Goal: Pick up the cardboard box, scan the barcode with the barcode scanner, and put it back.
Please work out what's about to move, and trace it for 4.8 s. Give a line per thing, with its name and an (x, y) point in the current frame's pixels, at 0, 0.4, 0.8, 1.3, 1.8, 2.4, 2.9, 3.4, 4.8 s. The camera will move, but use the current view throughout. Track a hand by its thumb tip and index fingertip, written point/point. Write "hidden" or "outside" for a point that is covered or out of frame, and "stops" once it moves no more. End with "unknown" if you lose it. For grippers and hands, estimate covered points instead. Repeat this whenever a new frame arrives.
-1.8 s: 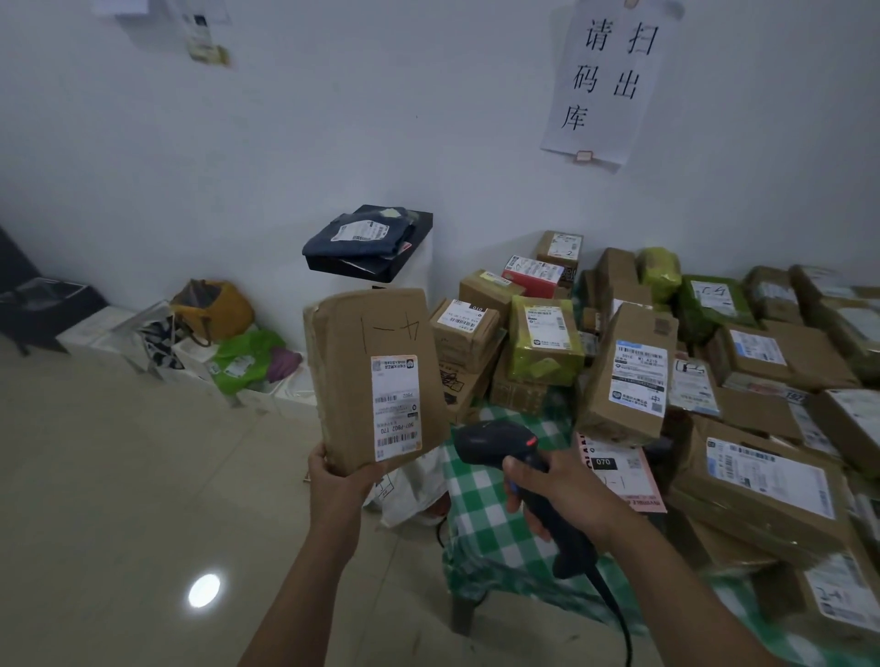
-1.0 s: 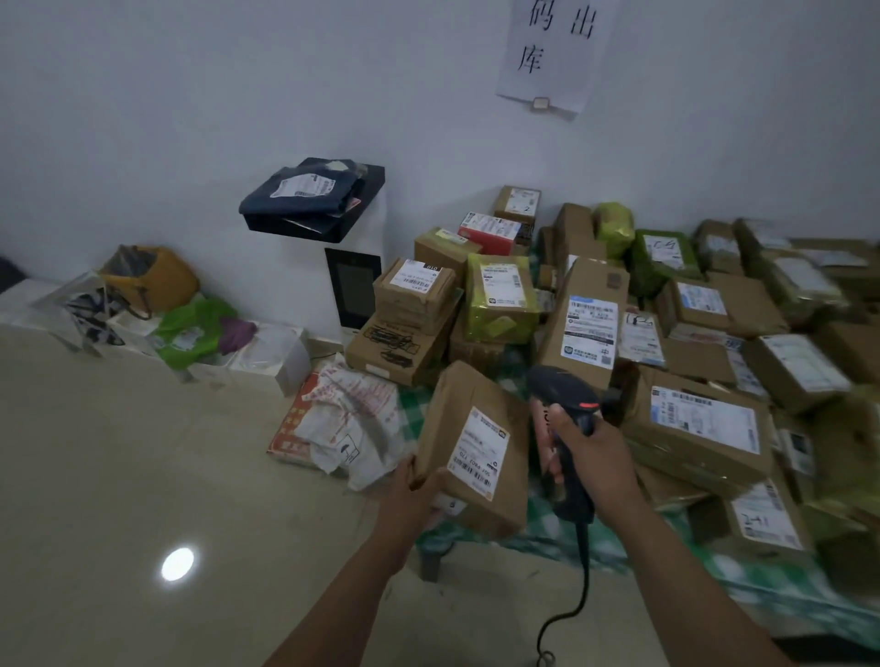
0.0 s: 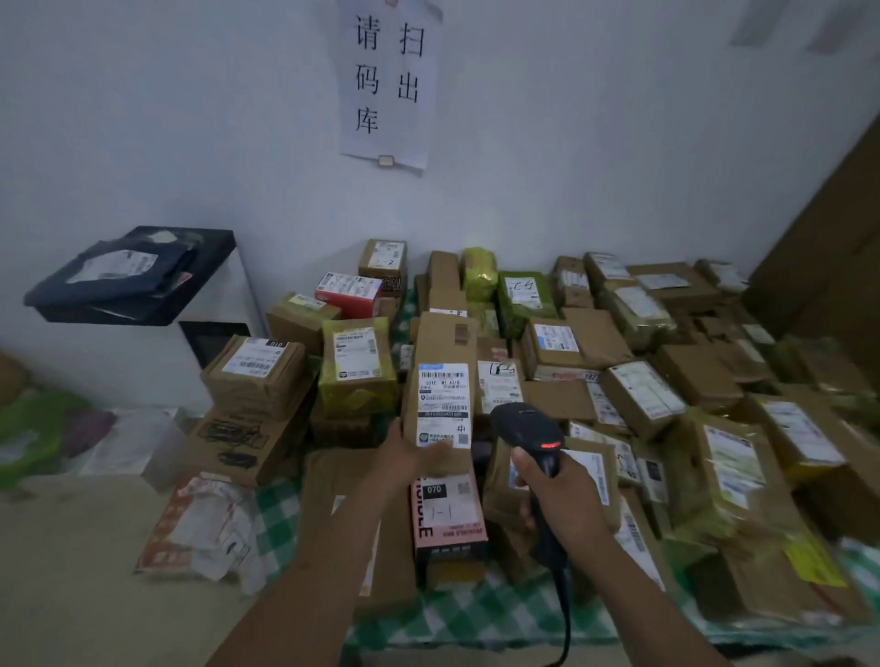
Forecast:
black barcode scanner: (536, 447) (494, 439) (405, 467) (398, 422) (422, 339) (420, 341) (425, 325) (396, 331) (483, 348)
long cardboard box with blue and white label: (443, 389) (410, 402) (365, 505) (355, 517) (358, 477) stops
yellow plastic-wrapped package with white label: (357, 363) (357, 363) (357, 363) (357, 363) (358, 352) (374, 341) (378, 317) (327, 300) (400, 336)
left hand: (453, 444)/(424, 426) (414, 451)/(379, 432) (353, 555)/(332, 524) (323, 503)/(324, 499) (349, 367)/(316, 366) (362, 354)/(345, 341) (357, 331)/(348, 316) (305, 313)/(282, 279) (371, 322)/(366, 333)
right hand: (516, 450)/(523, 480) (476, 444)/(480, 474) (384, 468)/(392, 512) (375, 425)/(390, 452) (404, 336)/(409, 362) (412, 336)/(402, 362) (414, 325)/(409, 350) (380, 342)/(386, 349) (464, 354)/(468, 385)

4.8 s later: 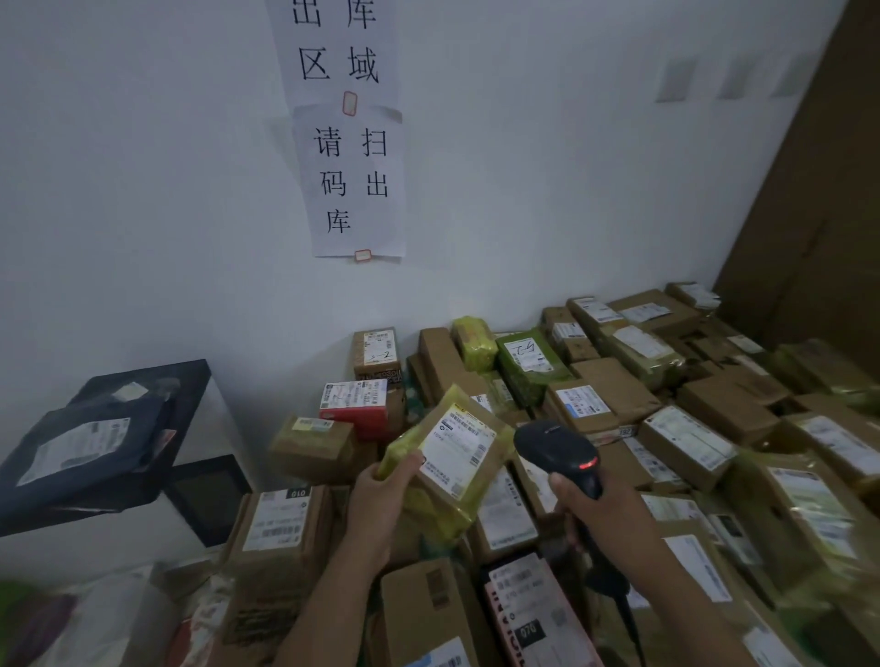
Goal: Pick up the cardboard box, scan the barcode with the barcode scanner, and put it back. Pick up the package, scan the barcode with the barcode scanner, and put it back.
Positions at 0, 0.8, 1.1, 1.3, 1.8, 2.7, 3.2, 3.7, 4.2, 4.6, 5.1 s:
black barcode scanner: (568, 466) (500, 442) (504, 438) (503, 439) (504, 442) (495, 471) (488, 498) (480, 512) (505, 491) (516, 465) (536, 448)
yellow plastic-wrapped package with white label: (451, 458) (531, 456) stops
small cardboard box with white lettering: hidden (390, 514) (387, 521) (393, 518) (423, 457) (419, 467) (341, 462) (339, 462) (361, 485) (390, 492) (412, 498)
left hand: (422, 455)/(411, 463) (400, 507)/(397, 503) (431, 528)/(353, 505) (435, 524)/(360, 498) (412, 469)/(403, 450) (434, 507)/(408, 471) (356, 498)/(305, 477) (350, 502)/(297, 482) (377, 524)/(328, 496) (411, 529)/(348, 486) (440, 526)/(392, 488)
right hand: (550, 479)/(564, 514) (484, 454)/(499, 473) (490, 449)/(503, 469) (490, 450)/(501, 467) (490, 449)/(489, 464) (477, 488)/(478, 481) (476, 501)/(480, 530) (467, 515)/(480, 548) (489, 495)/(497, 523) (504, 476)/(512, 507) (521, 461)/(527, 481)

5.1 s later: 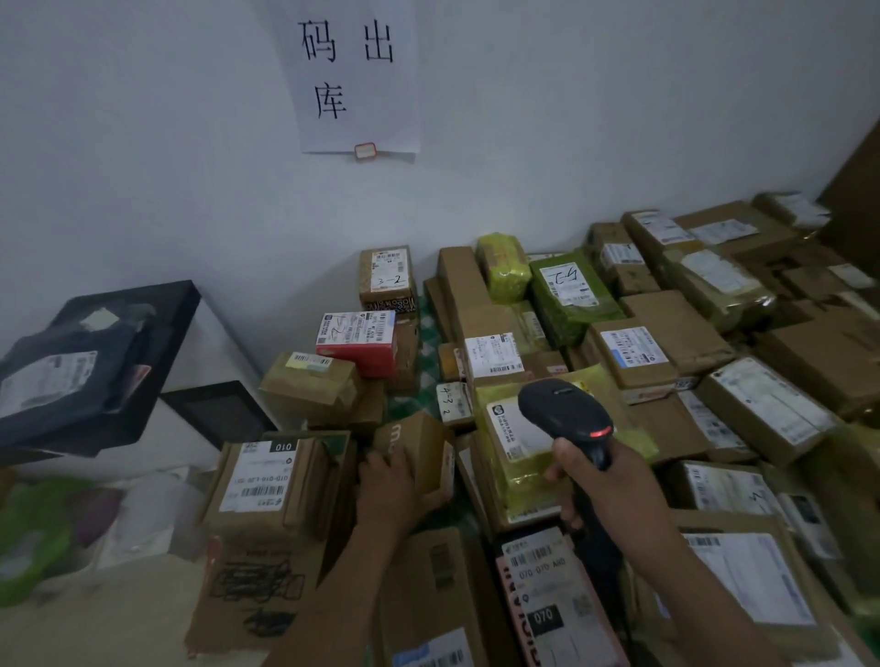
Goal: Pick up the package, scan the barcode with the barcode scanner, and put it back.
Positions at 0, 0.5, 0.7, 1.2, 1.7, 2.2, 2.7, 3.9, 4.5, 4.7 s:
black barcode scanner: (575, 426) (598, 424) (628, 417) (624, 420) (527, 427) (525, 464) (395, 645) (250, 483) (244, 478) (222, 484)
yellow plastic-wrapped package with white label: (543, 437) (543, 437) (543, 437) (523, 426) (400, 453) (409, 470) (327, 533) (149, 522) stops
small cardboard box with white lettering: (415, 459) (401, 472) (414, 478) (399, 484) hidden hidden hidden hidden hidden hidden
small cardboard box with 010 label: (268, 485) (268, 485) (268, 485) (268, 485) (268, 485) (268, 485) (268, 485) (254, 449) (217, 406) (210, 404)
left hand: (448, 488)/(396, 439) (440, 478)/(368, 455) (425, 456)/(407, 457) (494, 436)/(471, 404) (364, 451)/(342, 435) (366, 472)/(364, 458) (320, 533)/(331, 491) (202, 475)/(205, 459) (188, 452)/(179, 400) (182, 448)/(181, 397)
right hand: (553, 443)/(559, 466) (577, 441)/(580, 463) (602, 431)/(604, 448) (605, 423)/(599, 455) (507, 437)/(511, 456) (501, 479)/(517, 507) (352, 650)/outside (217, 499)/(236, 502) (218, 494)/(234, 529) (203, 497)/(211, 541)

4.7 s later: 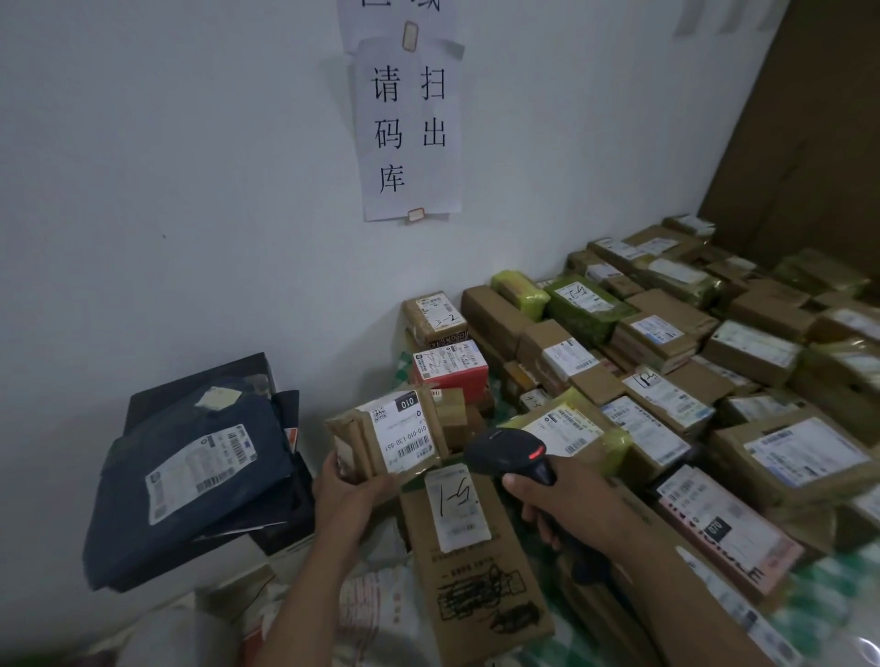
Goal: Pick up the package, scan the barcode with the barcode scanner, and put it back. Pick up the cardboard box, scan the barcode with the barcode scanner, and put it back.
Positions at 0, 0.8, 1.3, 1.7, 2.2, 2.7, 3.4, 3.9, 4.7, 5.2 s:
black barcode scanner: (517, 462) (556, 437) (653, 419) (579, 462) (519, 546) (484, 508) (485, 509) (490, 488) (716, 423) (677, 437)
small cardboard box with 010 label: (390, 439) (432, 418) (552, 403) (561, 401) stops
cardboard box marked 5-1 with black scribbles: (472, 561) (472, 561) (472, 561) (472, 561) (467, 556) (393, 519) (375, 503) (381, 495) (586, 386) (590, 382)
left hand: (404, 474)/(356, 441) (423, 446)/(401, 426) (523, 396)/(527, 416) (482, 430)/(483, 435) (454, 576)/(452, 562) (380, 570)/(361, 537) (369, 546)/(339, 524) (368, 528)/(349, 515) (550, 386)/(533, 372) (547, 389)/(520, 371)
right hand: (507, 477)/(527, 509) (545, 450)/(556, 478) (632, 428)/(637, 459) (565, 474)/(578, 503) (501, 563)/(510, 588) (469, 521)/(484, 548) (473, 522)/(490, 546) (479, 504)/(493, 532) (689, 421)/(679, 446) (650, 456)/(657, 475)

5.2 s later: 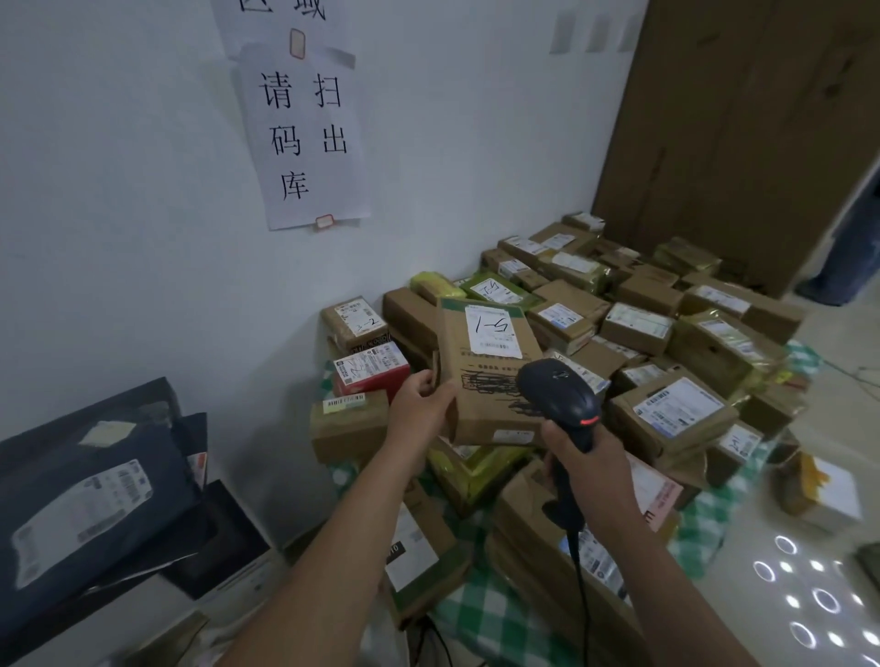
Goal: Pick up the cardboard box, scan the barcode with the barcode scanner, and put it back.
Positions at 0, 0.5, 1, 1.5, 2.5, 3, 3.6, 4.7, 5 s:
black barcode scanner: (564, 407) (475, 511) (477, 541) (485, 522) (484, 570) (556, 503) (605, 450) (551, 460) (546, 493)
cardboard box marked 5-1 with black scribbles: (495, 369) (497, 372) (497, 372) (497, 372) (497, 372) (497, 372) (497, 372) (400, 448) (430, 548)
green-striped cardboard box with 010 label: (417, 550) (400, 535) (404, 531) (361, 549) (364, 588) (418, 542) (430, 535) (469, 584) hidden
left hand: (455, 379)/(431, 365) (389, 529)/(386, 518) (410, 581)/(408, 592) (374, 631)/(367, 612) outside/(359, 655) (410, 579)/(417, 593) (424, 523)/(420, 524) (392, 552)/(393, 540) (422, 622)/(428, 618)
right hand: (544, 426)/(551, 443) (461, 540)/(473, 521) (469, 570)/(480, 558) (476, 537)/(507, 567) (473, 593)/(507, 615) (548, 528)/(566, 542) (591, 471)/(597, 498) (537, 465)/(541, 509) (531, 503)/(546, 546)

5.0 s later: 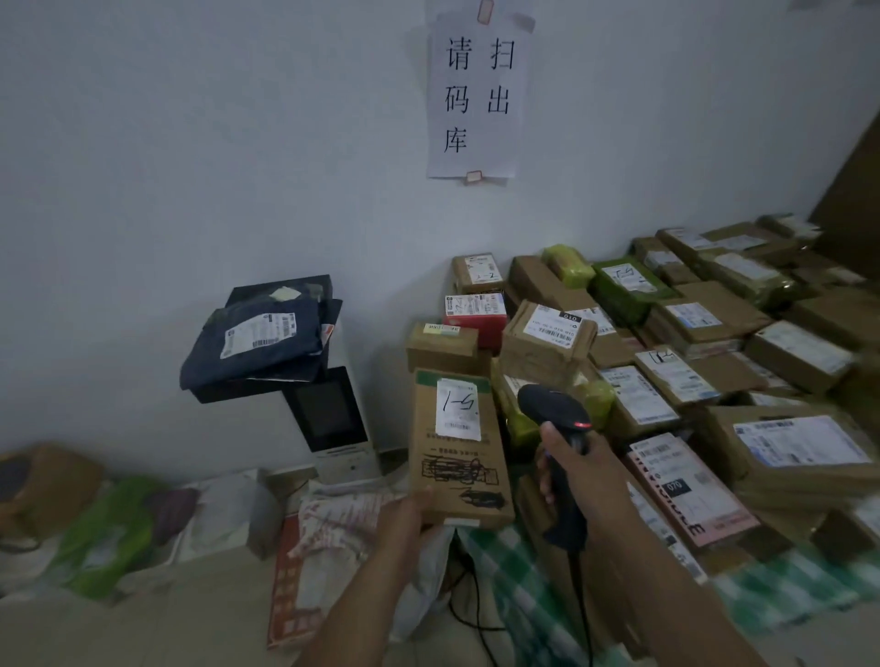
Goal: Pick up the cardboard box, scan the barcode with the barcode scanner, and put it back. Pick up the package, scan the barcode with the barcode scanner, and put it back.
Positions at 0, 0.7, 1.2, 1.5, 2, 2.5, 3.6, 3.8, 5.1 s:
black barcode scanner: (558, 421) (620, 385) (604, 347) (560, 347) (479, 375) (477, 308) (504, 291) (501, 283) (509, 282)
small cardboard box with 010 label: (547, 341) (547, 341) (548, 352) (504, 369) (455, 406) (464, 406) stops
small taped box with narrow barcode sticker: (443, 347) (443, 347) (443, 347) (443, 347) (443, 347) (443, 347) (451, 303) stops
left hand: (434, 495)/(439, 494) (488, 372)/(474, 368) (519, 331)/(516, 333) (471, 336)/(465, 348) (423, 413)/(414, 414) (417, 356)/(414, 353) (443, 323)/(429, 282) (437, 310)/(414, 274) (441, 311)/(419, 284)
right hand: (540, 423)/(542, 464) (600, 387)/(596, 420) (596, 341)/(580, 368) (546, 344)/(536, 364) (462, 378)/(466, 394) (461, 313)/(469, 345) (490, 295)/(492, 309) (487, 289)/(489, 300) (496, 286)/(500, 306)

